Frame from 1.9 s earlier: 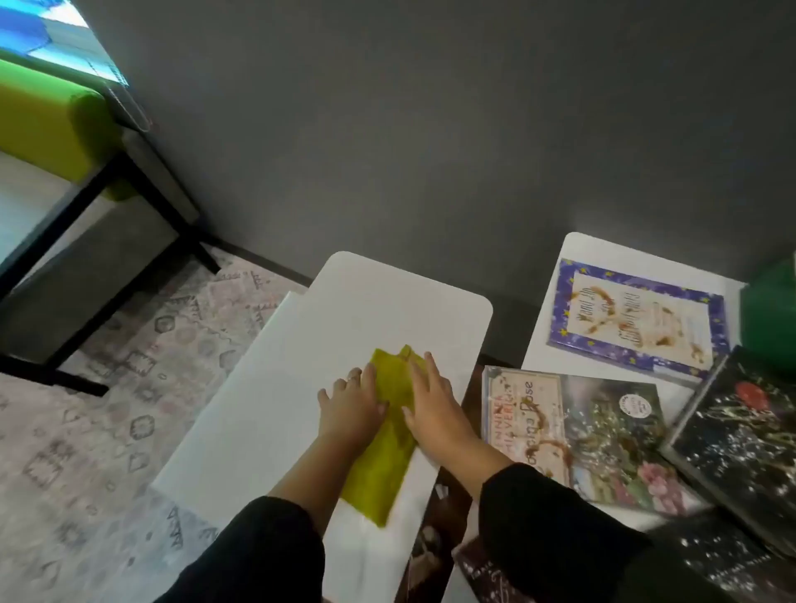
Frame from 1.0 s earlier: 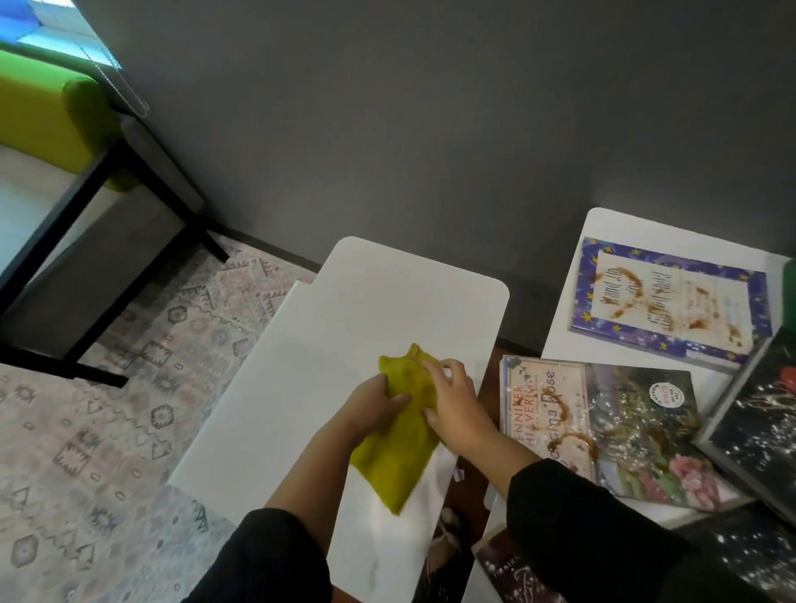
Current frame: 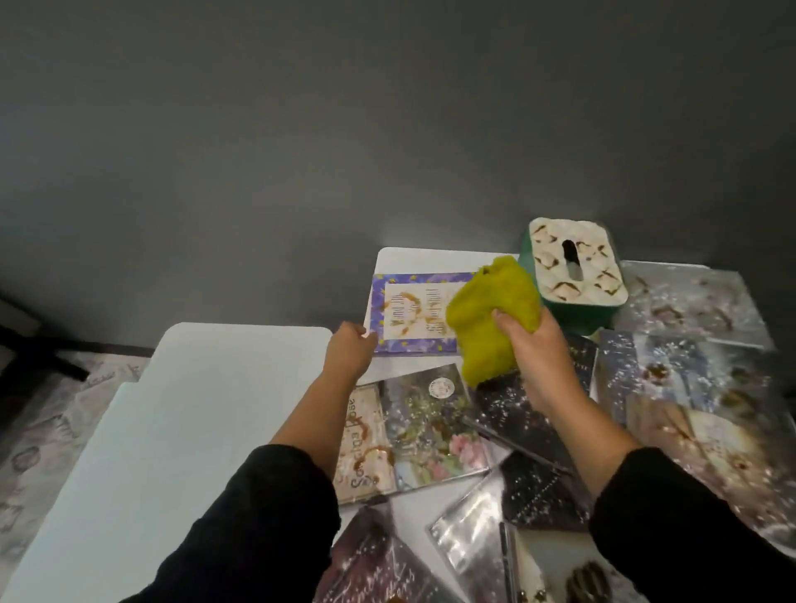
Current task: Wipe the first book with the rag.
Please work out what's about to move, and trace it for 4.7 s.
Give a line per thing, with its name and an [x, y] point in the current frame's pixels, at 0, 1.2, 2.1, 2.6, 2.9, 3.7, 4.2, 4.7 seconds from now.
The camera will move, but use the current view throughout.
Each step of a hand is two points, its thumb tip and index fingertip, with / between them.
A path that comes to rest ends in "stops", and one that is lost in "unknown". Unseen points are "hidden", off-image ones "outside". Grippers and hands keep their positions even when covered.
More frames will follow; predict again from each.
yellow-green rag: [493, 318] [565, 337] [587, 383] [674, 432] [702, 446] [663, 445] [649, 445] [697, 398]
purple star-bordered book: [429, 313] [428, 304] [478, 273] [581, 306] [617, 335] [506, 303] [535, 295] [540, 303]
left hand: [373, 334]/[366, 344] [376, 332]/[378, 324] [346, 282]/[355, 272] [477, 289]/[470, 262] [663, 387]/[602, 303] [462, 297]/[547, 272] [500, 297]/[588, 277] [505, 297]/[586, 265]
right hand: [494, 306]/[501, 290] [575, 323]/[591, 298] [638, 299]/[583, 307] [700, 338]/[692, 312] [731, 350]/[734, 315] [624, 459]/[657, 386] [618, 459]/[592, 406] [664, 361]/[663, 322]

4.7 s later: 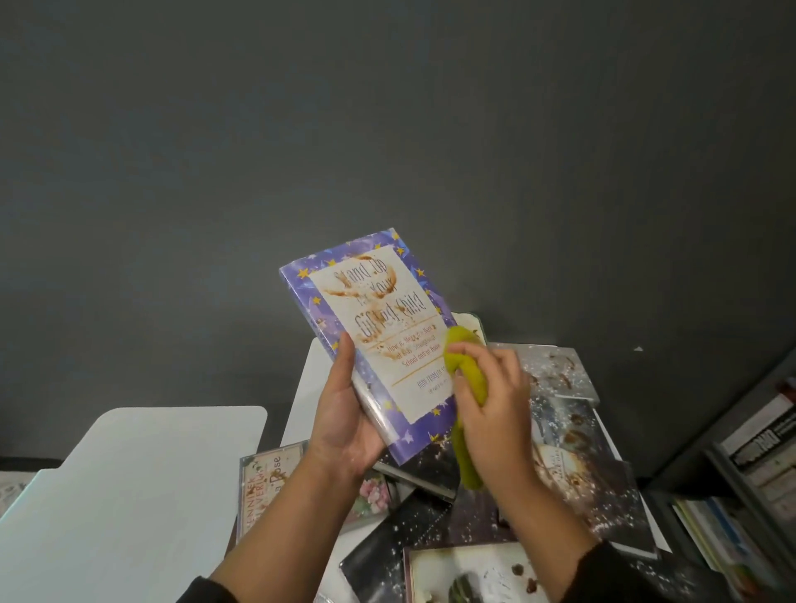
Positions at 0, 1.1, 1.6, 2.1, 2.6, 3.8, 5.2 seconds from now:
yellow-green rag: [465, 388] [450, 400] [457, 399] [468, 385] [476, 383] [460, 370] [401, 417]
purple star-bordered book: [379, 338] [386, 336] [383, 344] [374, 343] [380, 344] [390, 359] [416, 366]
left hand: [356, 332]/[406, 320] [361, 338]/[417, 329] [358, 345]/[412, 333] [345, 348]/[400, 330] [354, 352]/[404, 335] [338, 355]/[414, 342] [367, 360]/[425, 358]
right hand: [450, 370]/[442, 346] [431, 392]/[429, 360] [439, 386]/[441, 348] [454, 365]/[452, 329] [459, 358]/[457, 322] [443, 373]/[444, 331] [377, 424]/[369, 374]

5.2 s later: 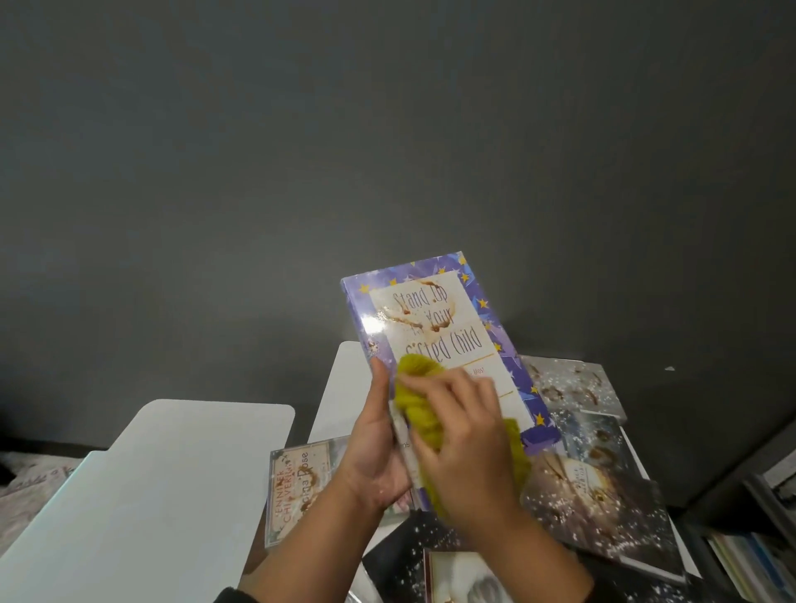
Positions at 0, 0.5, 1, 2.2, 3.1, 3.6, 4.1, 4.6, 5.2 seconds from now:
yellow-green rag: [430, 413] [423, 425] [450, 422] [471, 422] [466, 416] [465, 421] [456, 420] [450, 415] [457, 405]
purple star-bordered book: [445, 367] [443, 375] [444, 380] [441, 399] [451, 398] [462, 398] [468, 402] [472, 403] [461, 397]
left hand: [401, 357]/[453, 360] [394, 364]/[450, 364] [443, 424]/[446, 377] [452, 451]/[450, 403] [455, 455]/[454, 403] [460, 452]/[462, 398] [451, 445]/[461, 396] [458, 440]/[464, 391] [445, 441]/[451, 393]
right hand: [407, 417]/[401, 371] [400, 431]/[396, 382] [425, 423]/[403, 389] [447, 419]/[426, 378] [442, 407]/[427, 366] [442, 409]/[430, 366] [430, 412]/[420, 369] [425, 409]/[414, 370] [438, 383]/[434, 346]

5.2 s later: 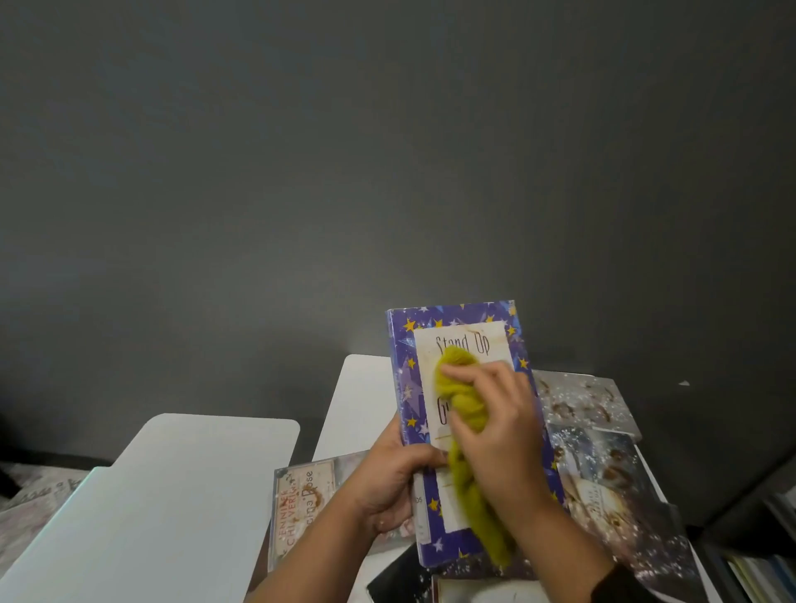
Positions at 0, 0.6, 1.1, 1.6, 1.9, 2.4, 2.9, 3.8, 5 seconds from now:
yellow-green rag: [466, 429] [480, 423] [479, 424] [469, 423] [472, 419] [498, 399] [468, 387] [505, 408] [496, 422]
purple star-bordered book: [470, 420] [467, 427] [470, 427] [471, 429] [470, 436] [478, 450] [480, 464] [481, 463] [473, 453]
left hand: [454, 467]/[459, 415] [451, 477]/[454, 423] [452, 455]/[456, 412] [451, 459]/[454, 407] [454, 461]/[454, 411] [455, 480]/[455, 428] [457, 495]/[463, 442] [450, 496]/[452, 445] [444, 431]/[449, 415]
right hand: [446, 405]/[442, 367] [464, 390]/[462, 354] [463, 392]/[457, 358] [453, 396]/[445, 362] [454, 392]/[450, 357] [485, 371]/[484, 338] [451, 363]/[451, 327] [499, 362]/[501, 333] [486, 383]/[488, 353]

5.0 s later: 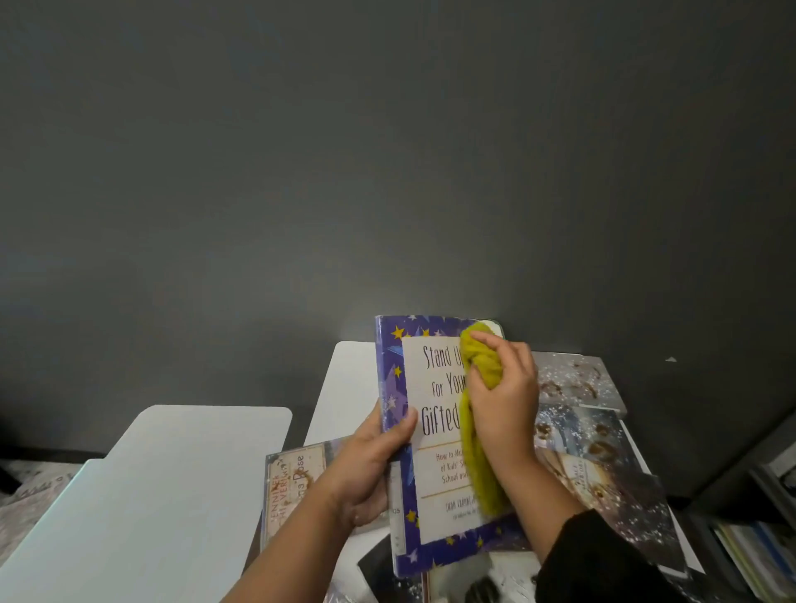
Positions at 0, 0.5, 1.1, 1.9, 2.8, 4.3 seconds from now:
yellow-green rag: [478, 400] [479, 423] [476, 437] [443, 461] [532, 442] [486, 431]
purple star-bordered book: [454, 430] [416, 408] [399, 396] [377, 401] [442, 407] [428, 411]
left hand: [424, 409]/[431, 395] [378, 388]/[410, 374] [359, 374]/[396, 361] [340, 373]/[384, 372] [378, 405]/[395, 395] [377, 407]/[395, 403]
right hand: [468, 362]/[468, 333] [466, 391]/[467, 355] [459, 425]/[462, 387] [418, 474]/[428, 411] [525, 382]/[537, 357] [494, 366]/[503, 344]

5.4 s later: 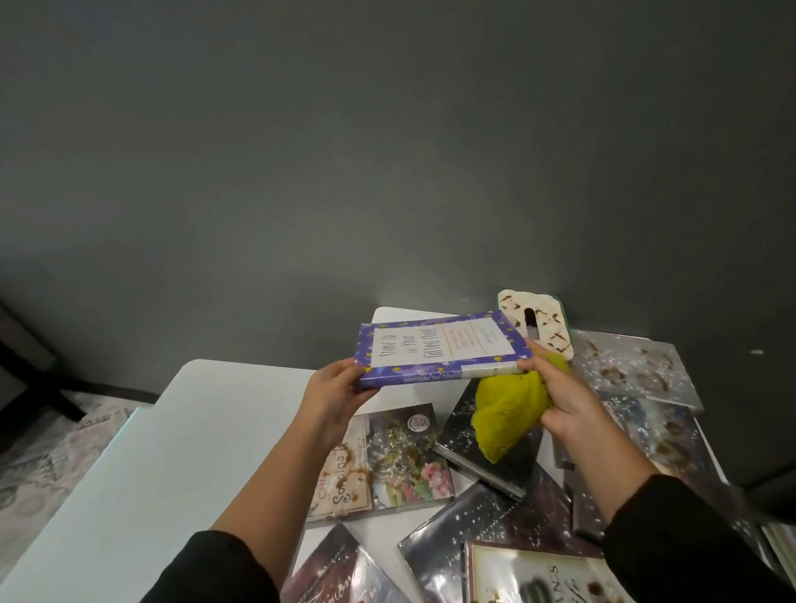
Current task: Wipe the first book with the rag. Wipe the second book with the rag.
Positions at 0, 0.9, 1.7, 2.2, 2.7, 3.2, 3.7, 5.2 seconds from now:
yellow-green rag: [512, 405] [499, 395] [495, 400] [505, 385] [519, 380] [564, 411] [582, 435] [607, 509]
purple star-bordered book: [442, 346] [414, 336] [422, 339] stops
black book with red sticker: [485, 441] [485, 441] [485, 441] [485, 441] [485, 441] [485, 441] [498, 431] [532, 395]
left hand: [363, 364]/[374, 364] [359, 338]/[368, 333] [372, 342]/[366, 343] [369, 347]/[367, 345] [380, 349]/[369, 335] [463, 378]/[459, 387] [469, 392]/[471, 413] [456, 422]/[469, 430]
right hand: [512, 361]/[515, 336] [462, 356]/[467, 339] [470, 361]/[472, 338] [486, 349]/[492, 326] [500, 337]/[528, 323] [559, 368]/[569, 352] [571, 393]/[575, 370] [625, 414]/[570, 399]

